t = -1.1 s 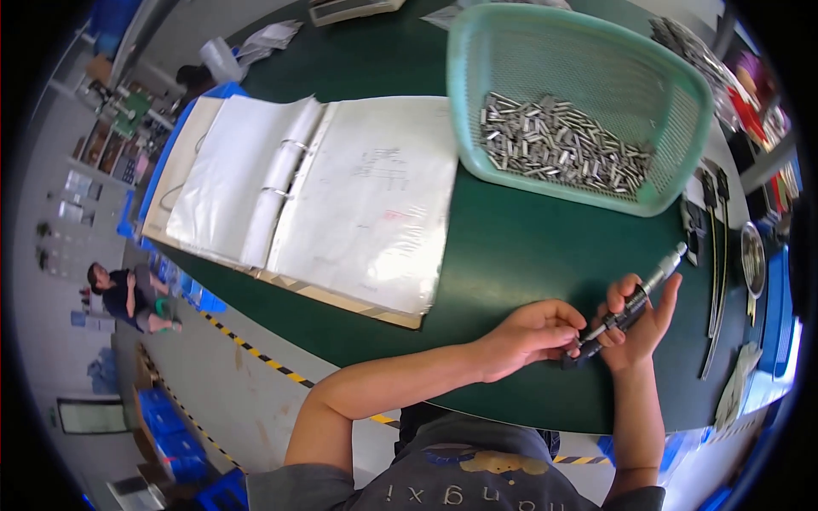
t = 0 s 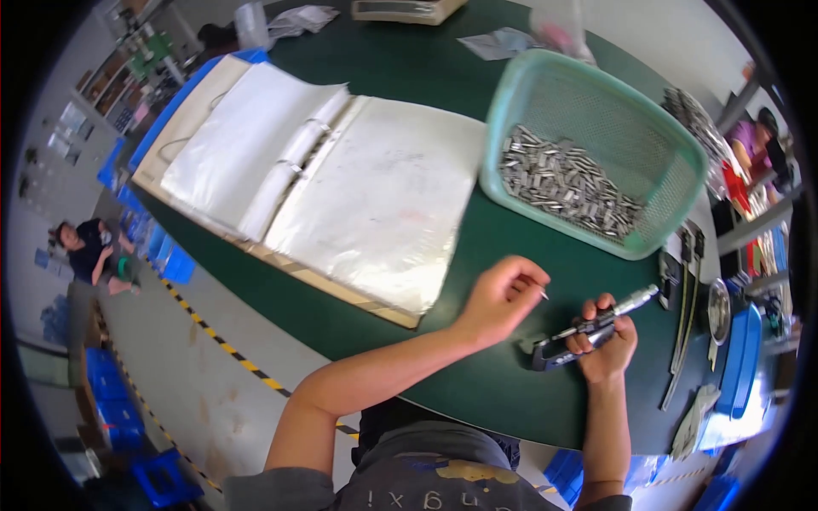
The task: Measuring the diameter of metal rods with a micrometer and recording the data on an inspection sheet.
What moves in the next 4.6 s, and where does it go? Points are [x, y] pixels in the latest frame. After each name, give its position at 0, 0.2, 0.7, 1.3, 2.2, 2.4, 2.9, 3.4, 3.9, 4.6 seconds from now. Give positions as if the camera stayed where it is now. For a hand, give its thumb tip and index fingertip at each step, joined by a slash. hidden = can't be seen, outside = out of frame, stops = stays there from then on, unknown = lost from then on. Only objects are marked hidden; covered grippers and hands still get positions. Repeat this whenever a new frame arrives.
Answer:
black and silver digital micrometer: [593, 330] [590, 323] [583, 318] [580, 315] [579, 315] [586, 319] [599, 334] stops
small metal rod: [543, 294] [554, 241] hidden hidden hidden hidden hidden hidden hidden hidden
small metal rod: hidden hidden hidden hidden [603, 199] [567, 257] [543, 351] [542, 360] [541, 363] [539, 354]
left hand: [539, 288]/[540, 277] [551, 230]/[555, 223] [586, 188]/[594, 184] [593, 193]/[599, 190] [601, 202]/[602, 199] [564, 250]/[571, 252] [541, 350]/[553, 337] [541, 358]/[551, 347] [539, 361]/[550, 351] [538, 351]/[545, 345]
right hand: [624, 317]/[606, 303] [620, 314]/[601, 300] [605, 313]/[582, 299] [601, 313]/[577, 298] [601, 308]/[573, 297] [628, 296]/[582, 297] [642, 300]/[599, 314] [641, 304]/[601, 319] [651, 307]/[602, 325] [650, 306]/[593, 311]

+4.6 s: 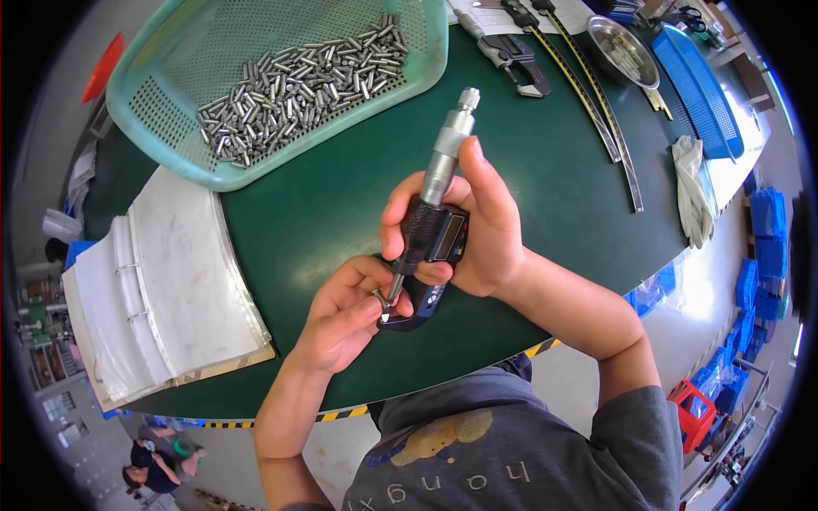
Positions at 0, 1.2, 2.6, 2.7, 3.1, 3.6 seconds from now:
small metal rod: [382, 301] [388, 308] [386, 304] [387, 304] [366, 254] hidden
left hand: [372, 304]/[387, 282] [380, 308]/[394, 286] [371, 298]/[392, 278] [372, 297]/[391, 278] [352, 235]/[364, 223] [343, 80]/[347, 68]

